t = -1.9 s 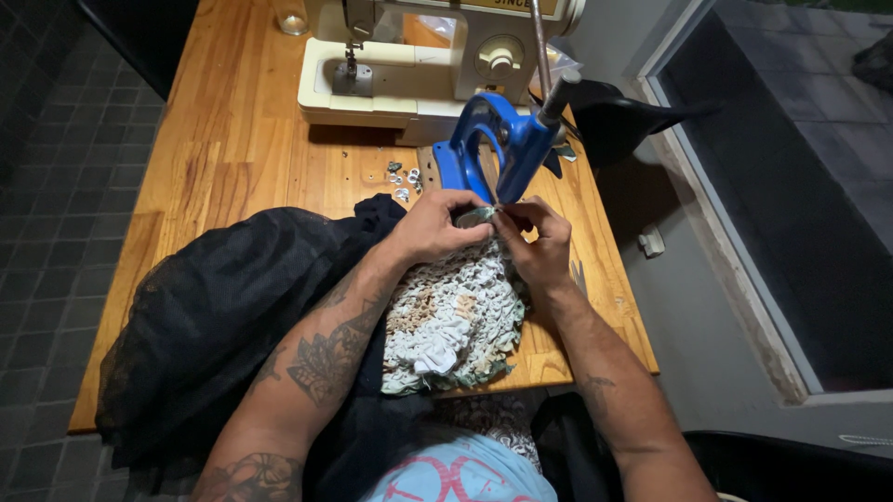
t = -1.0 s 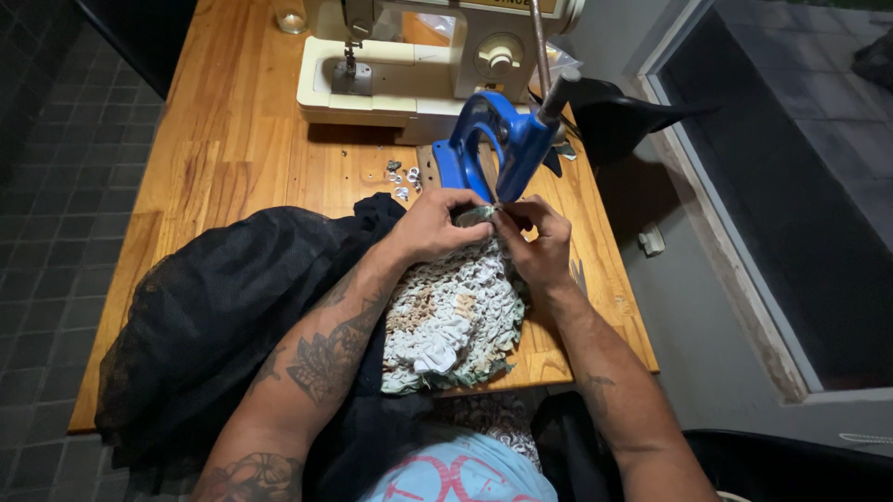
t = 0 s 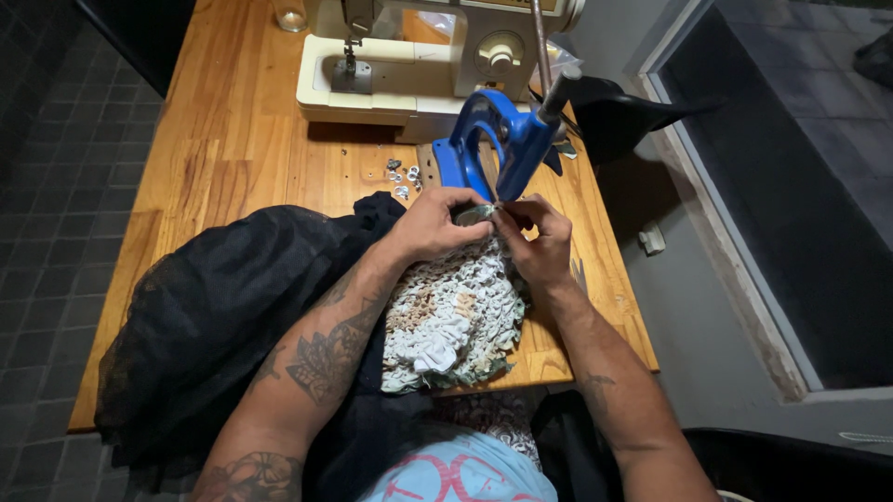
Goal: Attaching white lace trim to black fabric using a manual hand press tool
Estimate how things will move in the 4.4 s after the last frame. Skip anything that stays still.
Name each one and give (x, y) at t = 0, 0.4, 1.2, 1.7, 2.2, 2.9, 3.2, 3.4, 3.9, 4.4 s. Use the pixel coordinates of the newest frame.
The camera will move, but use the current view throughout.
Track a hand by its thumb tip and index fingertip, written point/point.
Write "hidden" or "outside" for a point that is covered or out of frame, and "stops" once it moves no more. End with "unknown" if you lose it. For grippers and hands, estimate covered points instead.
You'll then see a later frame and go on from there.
left hand: (490, 232)/(491, 215) (491, 232)/(489, 214) (491, 232)/(492, 214) (490, 231)/(491, 214) (489, 230)/(490, 214) (490, 229)/(491, 213) (490, 230)/(489, 213) (489, 232)/(490, 214) (489, 236)/(494, 210) (461, 247)/(450, 230)

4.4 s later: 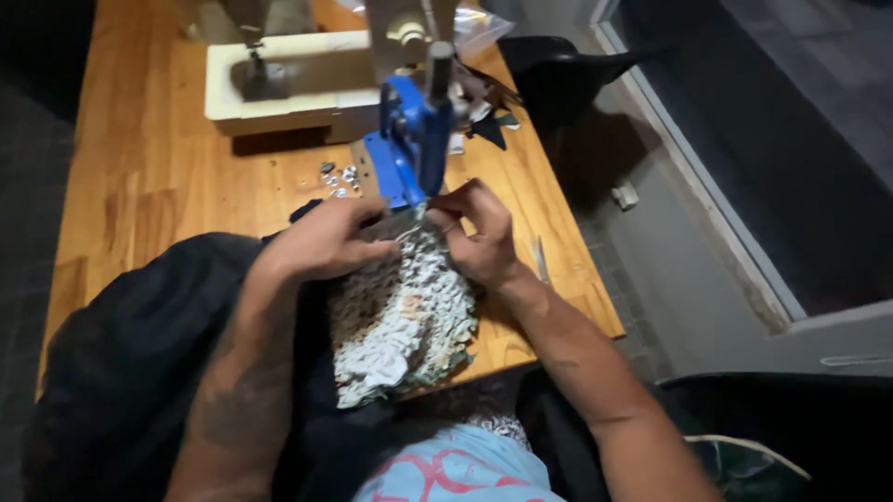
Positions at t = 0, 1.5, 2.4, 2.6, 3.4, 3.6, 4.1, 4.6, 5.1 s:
left hand: (396, 249)/(385, 233) (394, 207)/(405, 193) (398, 216)/(405, 202) (395, 221)/(404, 209) (410, 239)/(386, 227) (415, 238)/(413, 232) (387, 244)/(389, 251) (399, 247)/(405, 247) (414, 250)/(405, 232)
right hand: (425, 210)/(431, 205) (451, 209)/(450, 200) (449, 223)/(449, 216) (453, 222)/(454, 216) (428, 232)/(438, 213) (429, 243)/(422, 249) (438, 247)/(441, 239) (424, 247)/(417, 244) (446, 230)/(446, 223)

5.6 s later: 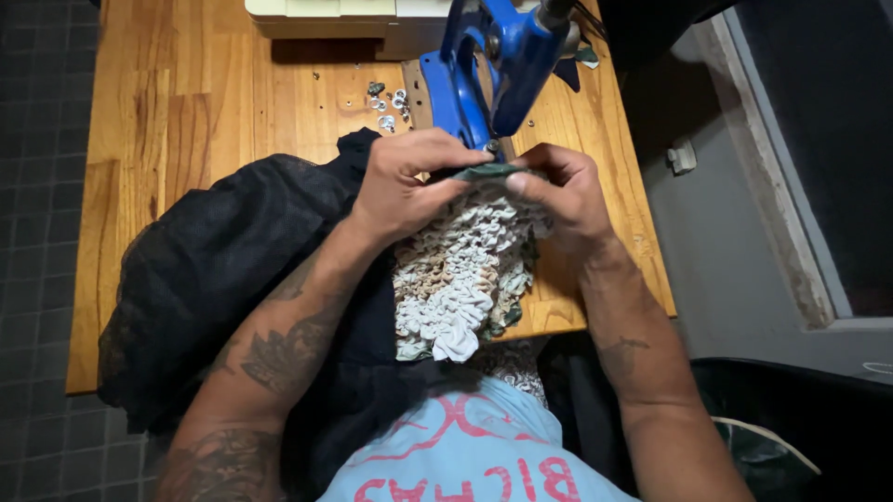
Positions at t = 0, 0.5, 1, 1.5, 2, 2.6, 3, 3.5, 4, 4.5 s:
white ruched lace fabric with green edge: (463, 265) (464, 266) (466, 270) (465, 277) (454, 288) (459, 292) (472, 288) (489, 291) (461, 292) (459, 296)
left hand: (482, 180)/(485, 157) (460, 172)/(474, 183) (472, 201)/(476, 190) (486, 215)/(486, 200) (499, 212)/(501, 206) (498, 230)/(493, 218) (497, 226)/(513, 206) (498, 214)/(512, 194) (506, 239)/(494, 237) (504, 239)/(494, 239)
right hand: (499, 184)/(503, 167) (516, 177)/(514, 167) (513, 184)/(510, 173) (506, 194)/(506, 185) (507, 207)/(511, 195) (394, 119)/(388, 128) (398, 114)/(400, 101) (361, 180)/(359, 167) (493, 156)/(509, 144) (497, 149)/(507, 133)

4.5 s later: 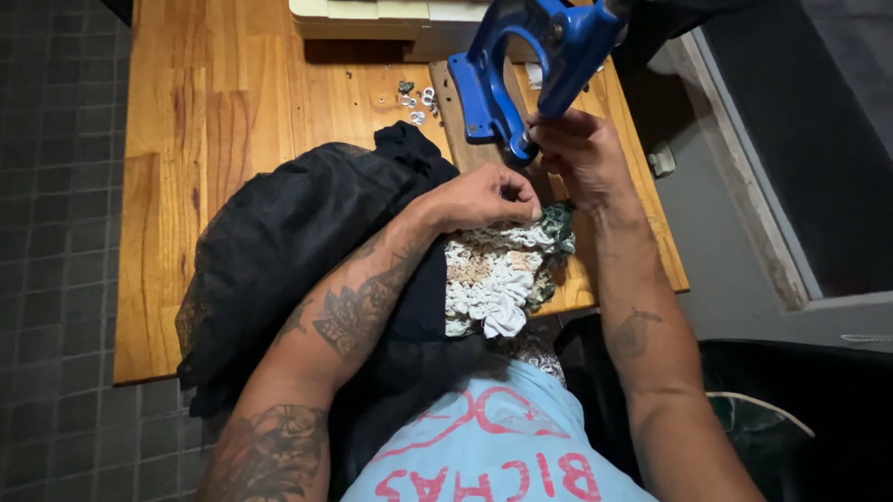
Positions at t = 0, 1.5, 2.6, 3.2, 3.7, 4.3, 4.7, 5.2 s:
white ruched lace fabric with green edge: (501, 271) (502, 269) (507, 259) (518, 243) (521, 233) (513, 231) stops
left hand: (543, 215)/(531, 217) (542, 218)/(529, 220) (539, 180)/(537, 175) (538, 163)/(533, 157) (538, 138)/(533, 135) (525, 135)/(521, 141) (517, 138)/(510, 146) (520, 135)/(507, 142)
right hand: (531, 136)/(539, 121) (537, 131)/(539, 119) (551, 197)/(551, 185) (566, 156)/(566, 148) (568, 141)/(561, 135) (551, 135)/(551, 135) (552, 144)/(556, 145) (545, 157)/(550, 150)

